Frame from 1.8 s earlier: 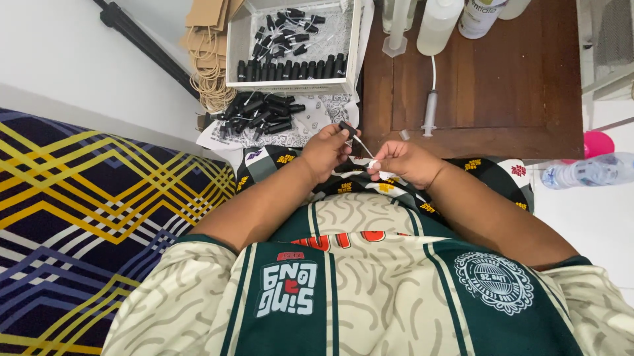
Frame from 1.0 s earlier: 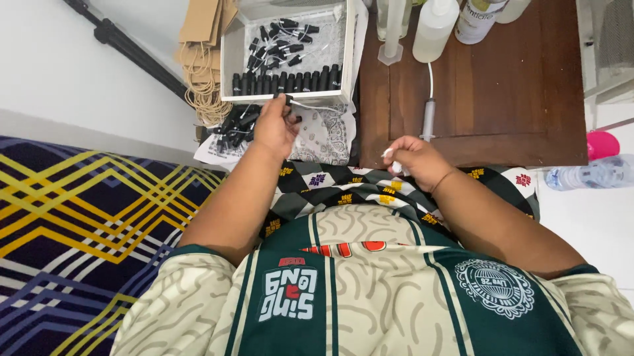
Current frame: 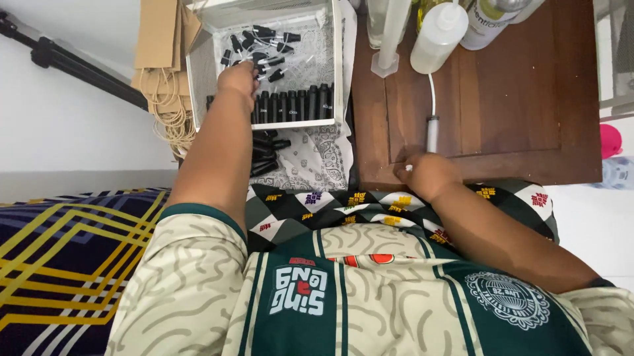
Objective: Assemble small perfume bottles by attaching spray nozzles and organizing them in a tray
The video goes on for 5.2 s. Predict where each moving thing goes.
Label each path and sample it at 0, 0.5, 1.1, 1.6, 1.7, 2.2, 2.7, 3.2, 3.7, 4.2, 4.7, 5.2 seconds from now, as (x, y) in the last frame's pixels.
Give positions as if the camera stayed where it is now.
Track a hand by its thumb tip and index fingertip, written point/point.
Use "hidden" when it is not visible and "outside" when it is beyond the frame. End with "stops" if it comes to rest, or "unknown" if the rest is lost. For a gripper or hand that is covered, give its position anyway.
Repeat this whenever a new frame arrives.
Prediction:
crumpled white tissue: (408, 168) (403, 167) (392, 191) (388, 190) (388, 192) (386, 192) (383, 190) (376, 192) (377, 192) (385, 197) (386, 191) (385, 191)
small clear plastic cap: (396, 165) (389, 164) (379, 185) (370, 188) (370, 189) (371, 190) (370, 185) (369, 184) (368, 181) (376, 194) stops
left hand: (250, 62)/(254, 65) (313, 111)/(316, 104) (378, 187)/(376, 175) (376, 194)/(371, 177) (378, 196)/(373, 180) (378, 195)/(372, 182) (372, 187)/(375, 172) (372, 188)/(372, 174) (361, 172)/(368, 174) (380, 201)/(380, 183) (377, 192)/(379, 179) (379, 202)/(379, 181)
right hand: (397, 171)/(401, 165) (388, 170)/(391, 160) (387, 190)/(380, 181) (385, 192)/(383, 185) (383, 197)/(380, 189) (381, 197)/(380, 188) (386, 194)/(385, 187) (384, 196)/(380, 189) (389, 196)/(385, 191) (390, 198)/(387, 194) (392, 191)/(389, 187) (390, 192)/(388, 184)

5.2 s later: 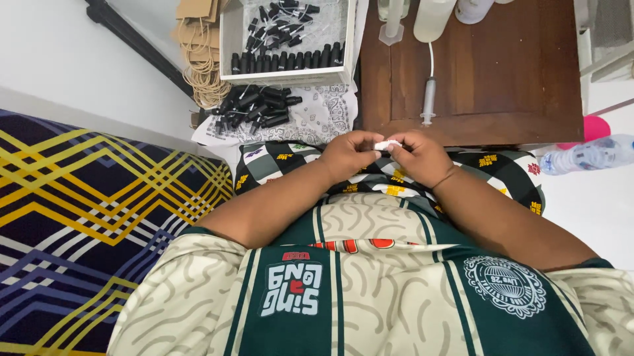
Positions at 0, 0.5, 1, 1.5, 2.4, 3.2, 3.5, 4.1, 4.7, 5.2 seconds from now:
crumpled white tissue: (385, 145) (385, 148) (384, 156) (387, 140) (385, 148) (389, 142) (400, 125) (380, 144) (385, 151) (384, 152)
small clear plastic cap: (377, 146) (377, 151) (373, 153) (341, 95) hidden hidden hidden hidden hidden hidden
small black perfume bottle: hidden hidden hidden hidden hidden hidden (255, 94) (361, 141) (371, 156) (369, 157)
left hand: (379, 155)/(380, 138) (380, 155)/(380, 145) (373, 158)/(380, 146) (341, 105)/(340, 90) (232, 77)/(233, 82) (255, 109)/(251, 104) (248, 87)/(255, 80) (358, 134)/(358, 128) (370, 146)/(375, 141) (368, 140)/(374, 137)
right hand: (389, 145)/(388, 140) (389, 148)/(387, 144) (383, 153)/(381, 155) (387, 137)/(387, 139) (389, 148)/(386, 143) (391, 147)/(393, 143) (400, 127)/(403, 125) (378, 152)/(378, 139) (382, 150)/(378, 146) (380, 153)/(379, 147)

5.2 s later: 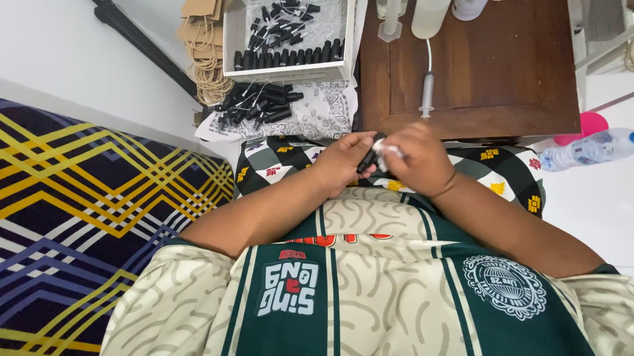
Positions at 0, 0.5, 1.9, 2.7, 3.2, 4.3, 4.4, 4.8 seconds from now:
crumpled white tissue: (385, 149) (371, 153) (374, 162) (378, 158) (395, 140) (405, 133) stops
small black perfume bottle: (371, 154) (369, 153) (372, 148) (374, 149) (371, 148) (322, 69) stops
left hand: (370, 138)/(375, 135) (362, 142)/(372, 137) (369, 145)/(373, 136) (373, 147)/(375, 131) (372, 149)/(366, 127) (316, 78)/(314, 80) (320, 77)/(316, 82) (322, 78)/(315, 80)
right hand: (382, 151)/(381, 145) (376, 154)/(374, 156) (377, 158)/(376, 159) (380, 153)/(379, 150) (398, 137)/(398, 133) (406, 127)/(406, 125) stops

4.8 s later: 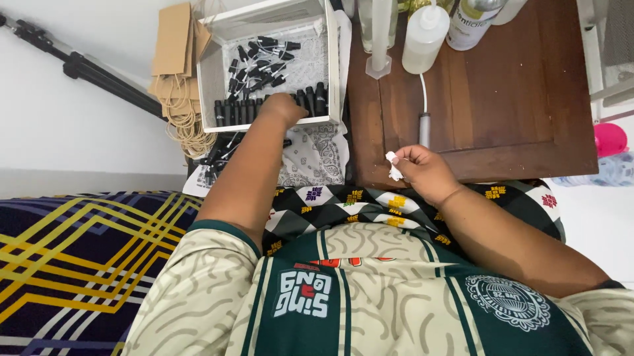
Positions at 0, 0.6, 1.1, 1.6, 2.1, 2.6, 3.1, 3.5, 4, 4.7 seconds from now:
crumpled white tissue: (393, 165) (394, 170) (398, 170) (397, 168) (400, 166) (402, 171) (404, 176) (383, 188) (371, 213) (372, 202)
small black perfume bottle: hidden hidden hidden hidden hidden hidden (248, 136) (282, 154) (363, 198) (366, 191)
left hand: (302, 113)/(296, 112) (317, 104)/(319, 94) (328, 111)/(323, 110) (270, 112)/(268, 120) (283, 160)/(272, 147) (281, 149)/(272, 145) (252, 146)/(248, 144) (277, 172)/(286, 156) (355, 217)/(355, 188) (362, 209)/(363, 178)
right hand: (395, 161)/(395, 159) (394, 165)/(394, 163) (398, 164)/(398, 162) (397, 163)/(397, 161) (401, 161)/(401, 159) (402, 164)/(404, 163) (405, 170)/(407, 165) (388, 182)/(385, 171) (372, 207)/(367, 202) (378, 205)/(370, 200)

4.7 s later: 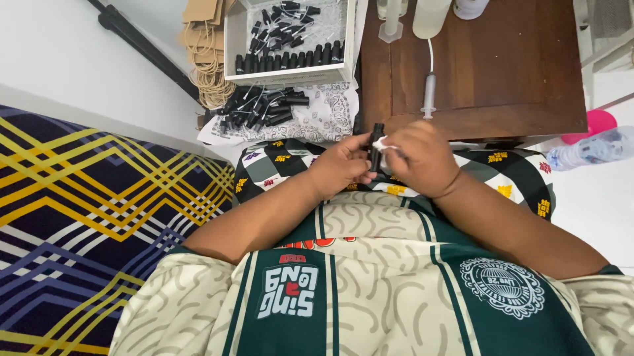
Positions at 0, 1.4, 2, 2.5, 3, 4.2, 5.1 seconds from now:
crumpled white tissue: (383, 146) (377, 157) (405, 144) (399, 150) (397, 150) (407, 143) (379, 159)
small black perfume bottle: (376, 147) (375, 142) (321, 92) (307, 66) (304, 67) hidden hidden
small black perfume bottle: hidden hidden hidden hidden hidden (299, 108) (376, 160)
left hand: (372, 163)/(375, 137) (370, 154)/(374, 131) (326, 108)/(323, 97) (306, 76)/(299, 65) (309, 74)/(303, 71) (299, 105)/(298, 100) (374, 154)/(379, 143)
right hand: (388, 149)/(382, 145) (380, 156)/(376, 153) (406, 141)/(405, 137) (398, 149)/(398, 145) (397, 149)/(396, 147) (410, 138)/(408, 133) (383, 161)/(383, 163)

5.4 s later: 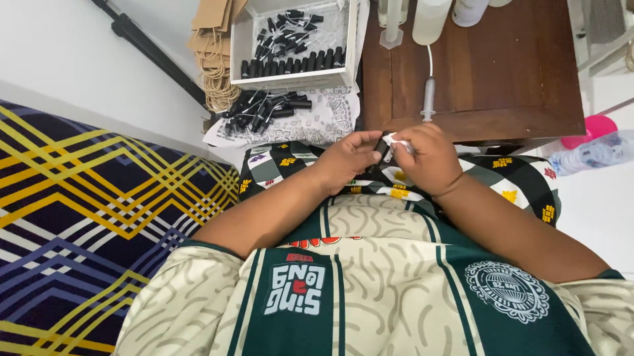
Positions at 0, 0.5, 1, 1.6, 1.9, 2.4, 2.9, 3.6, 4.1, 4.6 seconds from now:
crumpled white tissue: (398, 144) (379, 153) (387, 149) (381, 148) (378, 154) (386, 135) (390, 128) (391, 130) (389, 131) (389, 136)
small black perfume bottle: (382, 150) (380, 145) (383, 147) (374, 150) (365, 150) (343, 123) (292, 65) (305, 74) hidden hidden
left hand: (382, 155)/(381, 134) (370, 145)/(375, 128) (380, 154)/(380, 133) (373, 153)/(375, 139) (371, 153)/(369, 135) (345, 116)/(335, 112) (291, 70)/(281, 71) (305, 76)/(300, 76) (296, 62)/(289, 59) (288, 123)/(286, 121)
right hand: (396, 145)/(395, 138) (383, 158)/(382, 155) (393, 152)/(389, 146) (385, 150)/(382, 145) (370, 160)/(371, 146) (385, 125)/(385, 126) (389, 121)/(392, 121) (384, 121)/(388, 116) (384, 121)/(382, 119) (384, 137)/(382, 130)

